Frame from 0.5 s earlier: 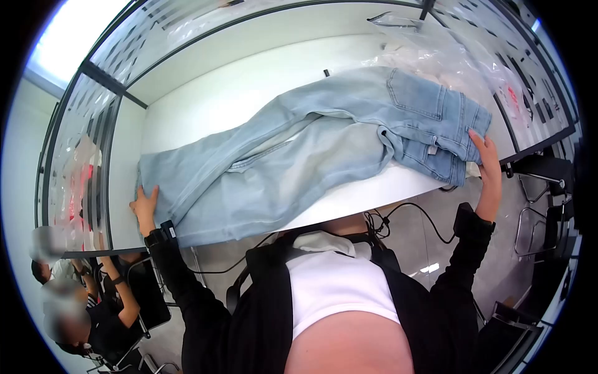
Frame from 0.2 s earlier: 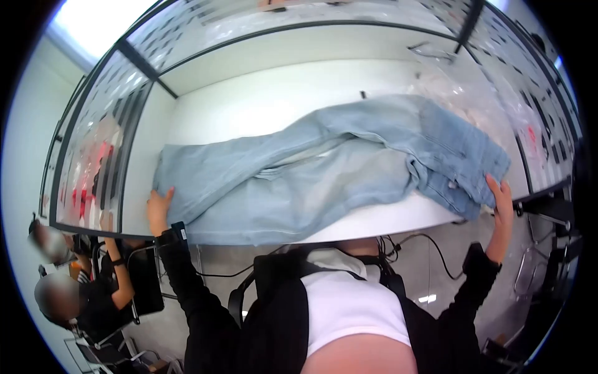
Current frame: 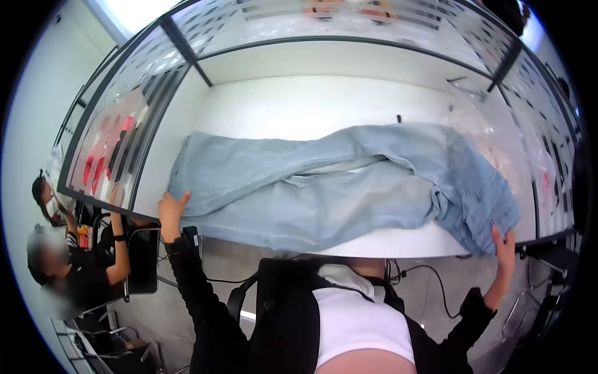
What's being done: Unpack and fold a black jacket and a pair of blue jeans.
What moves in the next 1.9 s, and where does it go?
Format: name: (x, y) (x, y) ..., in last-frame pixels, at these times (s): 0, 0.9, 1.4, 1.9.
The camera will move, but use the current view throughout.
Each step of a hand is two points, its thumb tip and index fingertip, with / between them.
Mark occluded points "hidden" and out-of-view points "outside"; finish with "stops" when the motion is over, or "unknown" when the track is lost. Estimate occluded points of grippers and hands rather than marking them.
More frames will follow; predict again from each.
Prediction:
light blue jeans: (344, 187) (338, 189) (341, 208) (337, 207)
left hand: (190, 193)/(167, 196) (175, 176)/(162, 170) (161, 205)/(153, 194) (182, 190)/(167, 190)
right hand: (495, 227)/(494, 224) (490, 223)/(492, 221) (535, 206)/(533, 201) (531, 199)/(530, 194)

